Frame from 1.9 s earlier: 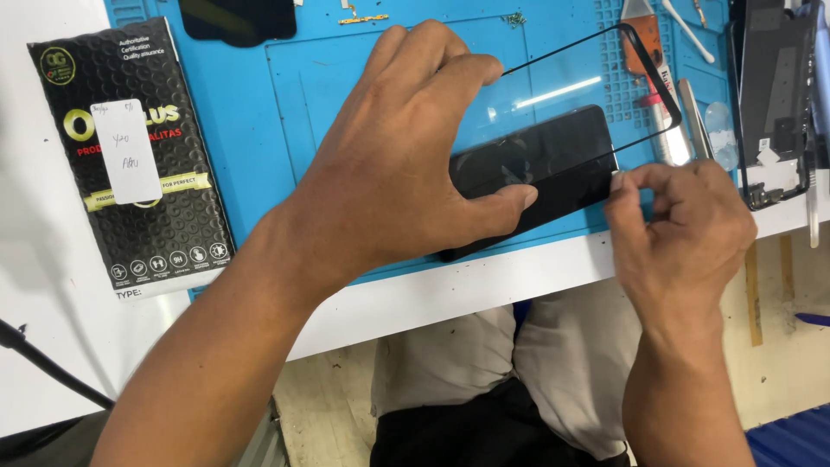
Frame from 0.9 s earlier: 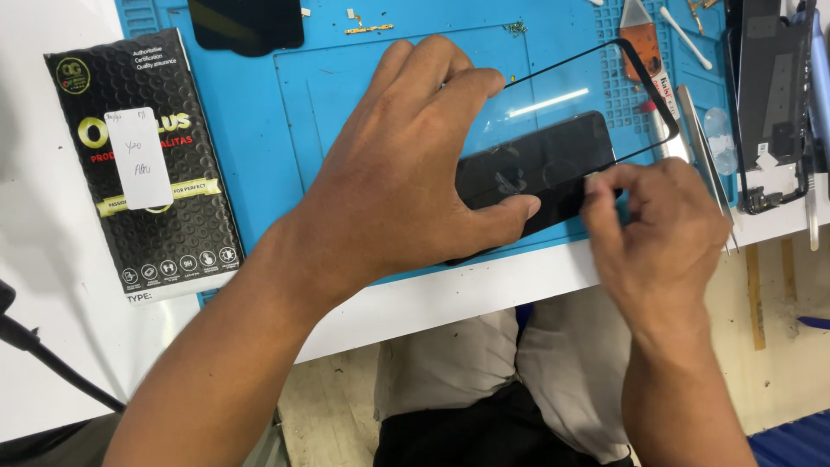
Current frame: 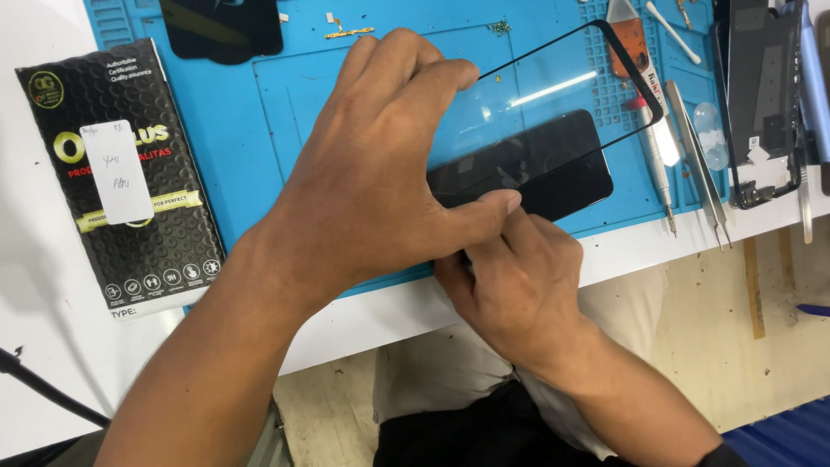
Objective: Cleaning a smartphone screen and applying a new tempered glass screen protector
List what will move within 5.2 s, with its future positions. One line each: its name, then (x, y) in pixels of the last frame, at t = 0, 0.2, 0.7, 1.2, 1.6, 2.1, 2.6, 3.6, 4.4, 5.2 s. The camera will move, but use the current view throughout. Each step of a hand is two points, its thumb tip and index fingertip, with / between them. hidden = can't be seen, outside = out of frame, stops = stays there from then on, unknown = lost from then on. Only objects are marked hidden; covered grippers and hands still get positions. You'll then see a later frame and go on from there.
black-bordered tempered glass screen protector: (519, 127) (516, 127) (513, 124) (520, 124) (513, 128) (525, 129) (518, 132) (519, 127) (514, 121) (510, 106)
small white dust-removal sticker: (533, 182) (523, 183) (532, 199) (581, 182) (617, 170) (619, 172) (621, 173) (634, 150) (533, 166) hidden
left hand: (506, 199)/(473, 74) (511, 195)/(475, 74) (510, 196)/(470, 77) (506, 199)/(472, 71) (515, 207)/(468, 80) (514, 206)/(476, 77) (519, 210)/(473, 80) (517, 209)/(467, 77) (504, 198)/(464, 70) (505, 194)/(455, 68)
right hand: (450, 234)/(469, 223) (537, 192)/(537, 192) (553, 209)/(545, 213) (482, 231)/(497, 230) (629, 172)/(636, 189) (467, 260)/(468, 260) (631, 180)/(637, 195) (641, 152)/(650, 166) (548, 172)/(543, 163) (440, 202)/(438, 195)

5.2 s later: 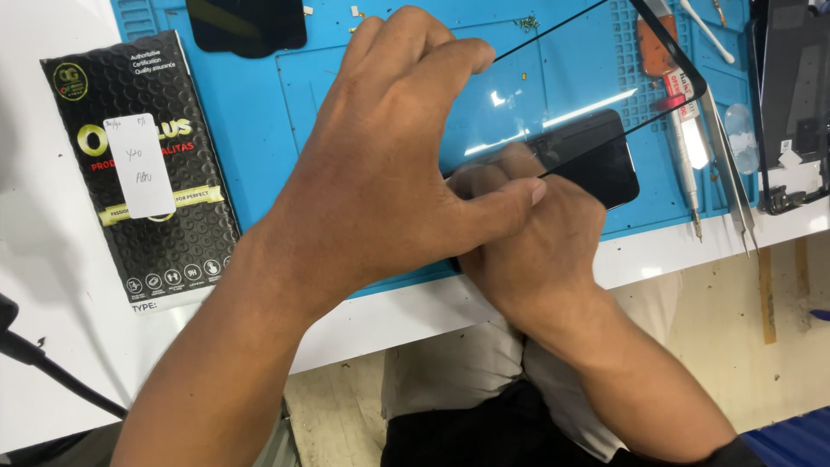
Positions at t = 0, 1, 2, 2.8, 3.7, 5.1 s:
right hand: (460, 200)/(457, 193) (476, 180)/(473, 179) (454, 208)/(460, 207) (510, 204)/(521, 211) (647, 142)/(659, 175) (467, 205)/(486, 201)

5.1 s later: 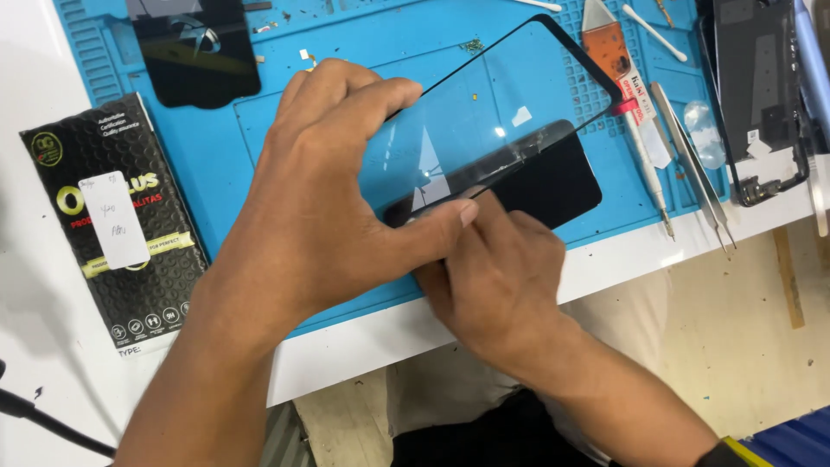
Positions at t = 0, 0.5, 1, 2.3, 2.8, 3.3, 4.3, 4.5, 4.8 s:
black-bordered tempered glass screen protector: (475, 134) (478, 140) (475, 136) (484, 149) (486, 149) (484, 149) (486, 149) (489, 149) (491, 154)
small white dust-removal sticker: hidden hidden hidden hidden (520, 199) (511, 234) (578, 216) (480, 276) (551, 243)
left hand: (464, 215)/(420, 89) (466, 223)/(423, 96) (467, 219)/(419, 95) (474, 227)/(432, 106) (473, 231)/(435, 103) (480, 228)/(432, 113) (480, 229)/(433, 113) (480, 231)/(435, 118) (478, 234)/(440, 117)
right hand: (424, 230)/(441, 225) (566, 156)/(575, 166) (475, 231)/(477, 219) (425, 264)/(434, 251) (530, 207)/(532, 201) (532, 242)/(528, 243) (590, 218)/(603, 251) (499, 282)/(497, 278) (448, 277)/(454, 287)

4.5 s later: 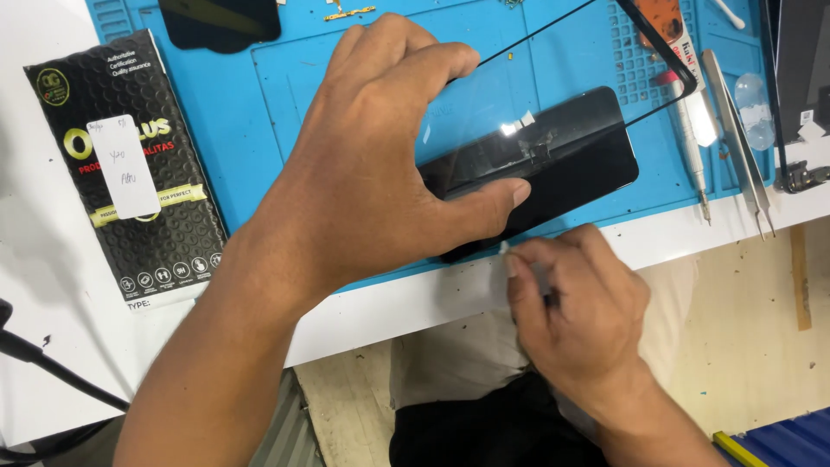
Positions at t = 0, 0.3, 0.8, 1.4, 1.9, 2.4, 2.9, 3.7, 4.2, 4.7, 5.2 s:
black-bordered tempered glass screen protector: (534, 104) (535, 110) (520, 102) (507, 96) (529, 118) (528, 140) (536, 162) (524, 176) (519, 182) stops
small white dust-removal sticker: (504, 248) (580, 219) (696, 175) (681, 192) (711, 183) (716, 200) (731, 194) hidden hidden hidden hidden
left hand: (516, 195)/(477, 66) (512, 199)/(482, 66) (498, 190)/(463, 53) (497, 181)/(450, 72) (519, 194)/(478, 60) (519, 220)/(483, 94) (518, 238)/(502, 124) (524, 241)/(503, 137) (490, 271)/(444, 137) (452, 267)/(401, 178) (449, 263)/(400, 182)
right hand: (523, 256)/(520, 252) (471, 247)/(478, 258) (713, 173)/(721, 187) (704, 198)/(706, 191) (763, 212)/(740, 181) (696, 211)/(755, 191) (641, 227)/(693, 41) (630, 217)/(608, 58) (620, 209)/(610, 62) (621, 205)/(606, 66) (634, 196)/(602, 59)

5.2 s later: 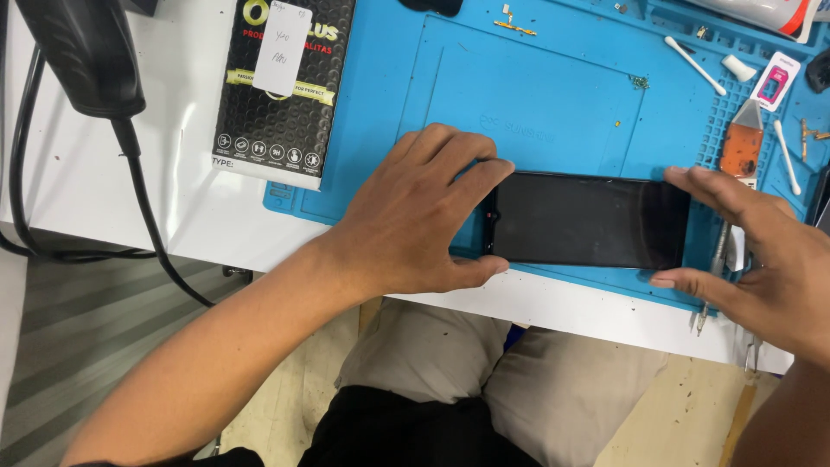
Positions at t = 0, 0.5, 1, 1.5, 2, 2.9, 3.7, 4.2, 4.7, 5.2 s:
left hand: (500, 262)/(505, 173) (500, 266)/(504, 171) (492, 272)/(506, 169) (491, 270)/(502, 171) (496, 269)/(499, 157) (493, 272)/(501, 157) (501, 259)/(507, 162) (506, 257)/(510, 167) stops
right hand: (666, 285)/(697, 161) (666, 282)/(693, 164) (668, 287)/(694, 168) (668, 286)/(697, 168) (668, 284)/(697, 166) (666, 281)/(695, 164) (664, 282)/(691, 166) (664, 284)/(688, 166) (665, 289)/(682, 170) (663, 289)/(679, 173)

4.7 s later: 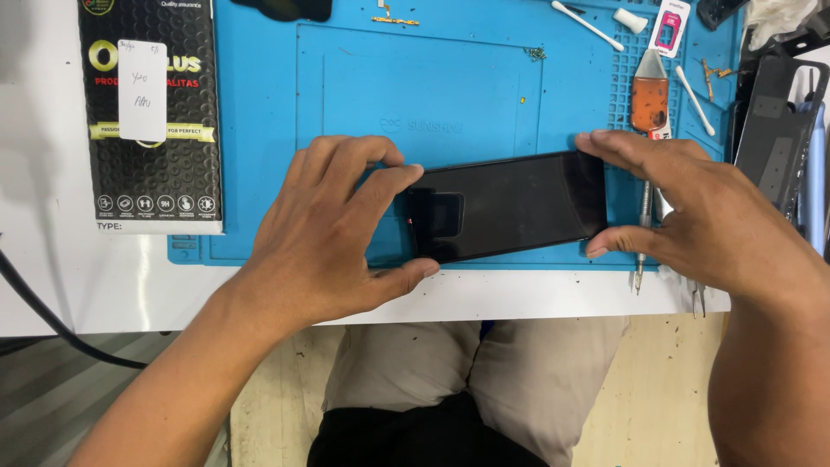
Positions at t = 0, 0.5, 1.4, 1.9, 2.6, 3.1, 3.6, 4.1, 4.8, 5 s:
silver precision screwdriver with red cap: (645, 221) (645, 221) (645, 221) (645, 221) (645, 221) (645, 221) (647, 207) (715, 182) (726, 181) (726, 181)
right hand: (600, 258)/(590, 137) (599, 258)/(588, 141) (596, 256)/(585, 137) (607, 275)/(588, 139) (649, 262)/(678, 125) (602, 264)/(639, 185) (644, 233)/(650, 201) (717, 211)/(718, 173) (637, 212)/(636, 180) (621, 215)/(627, 177)

